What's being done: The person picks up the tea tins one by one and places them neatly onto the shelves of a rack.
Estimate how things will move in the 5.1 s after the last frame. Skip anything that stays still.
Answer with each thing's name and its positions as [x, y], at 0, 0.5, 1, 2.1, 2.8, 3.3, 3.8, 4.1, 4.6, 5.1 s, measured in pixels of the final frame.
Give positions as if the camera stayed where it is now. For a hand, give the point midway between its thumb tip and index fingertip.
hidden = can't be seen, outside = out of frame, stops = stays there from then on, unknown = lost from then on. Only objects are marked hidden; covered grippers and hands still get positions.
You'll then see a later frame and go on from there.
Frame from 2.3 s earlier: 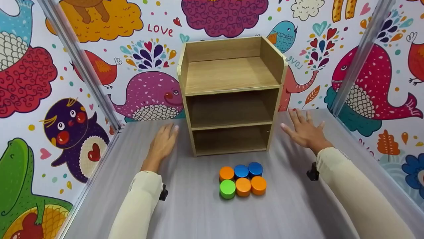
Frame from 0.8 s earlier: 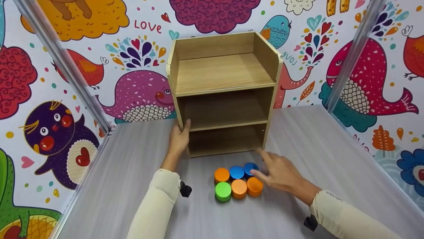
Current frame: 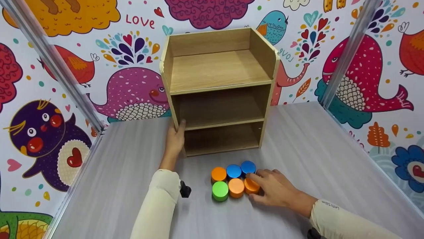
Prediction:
orange round tea tin: [252, 185] [251, 185] [252, 185] [253, 175] [256, 159] [258, 147] [260, 135] [259, 129] [261, 109] [259, 91]
right hand: [247, 189] [247, 189] [247, 189] [250, 180] [252, 163] [254, 151] [255, 138] [255, 131] [256, 112] [254, 92]

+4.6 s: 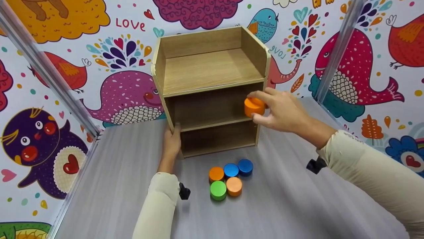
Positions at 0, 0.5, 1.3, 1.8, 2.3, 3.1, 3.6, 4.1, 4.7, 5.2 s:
orange round tea tin: [254, 107] [252, 89] [246, 69] stops
right hand: [249, 110] [247, 91] [242, 70] [241, 71] [241, 71] [244, 69] [254, 69] [258, 91] [254, 120] [249, 141]

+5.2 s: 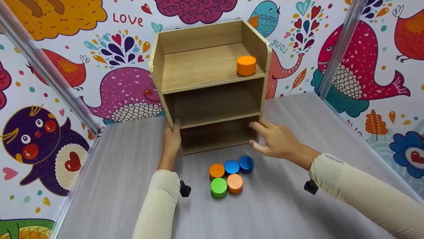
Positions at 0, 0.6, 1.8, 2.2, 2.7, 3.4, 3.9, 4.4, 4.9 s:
blue round tea tin: [246, 164] [246, 164] [246, 163] [246, 163] [246, 164] [246, 164] [247, 164] [246, 159] [243, 146]
right hand: [250, 138] [247, 152] [243, 166] [242, 167] [243, 167] [242, 167] [242, 167] [243, 162] [239, 148]

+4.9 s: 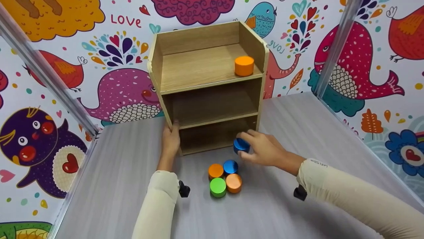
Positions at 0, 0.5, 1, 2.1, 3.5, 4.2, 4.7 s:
blue round tea tin: [242, 146] [239, 129] [235, 119] [226, 93] [215, 72] [211, 70] [212, 70]
right hand: [237, 148] [233, 131] [228, 121] [219, 93] [209, 72] stops

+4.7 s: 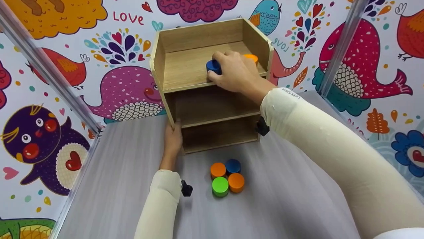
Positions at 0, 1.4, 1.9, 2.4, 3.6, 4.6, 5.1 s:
right hand: [210, 68] [214, 64] [221, 58] [235, 74] [233, 152] [232, 178] [232, 186]

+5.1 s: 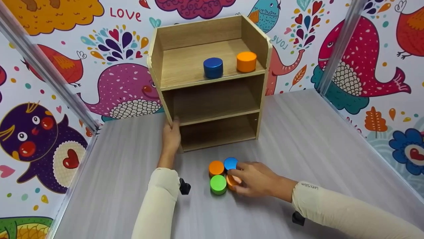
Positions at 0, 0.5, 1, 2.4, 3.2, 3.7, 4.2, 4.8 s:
orange round tea tin: [233, 181] [233, 181] [233, 180] [233, 176] [225, 163] [216, 150] [208, 137] [197, 121]
right hand: [230, 184] [230, 185] [230, 185] [230, 180] [220, 166] [212, 154] [203, 140] [192, 124]

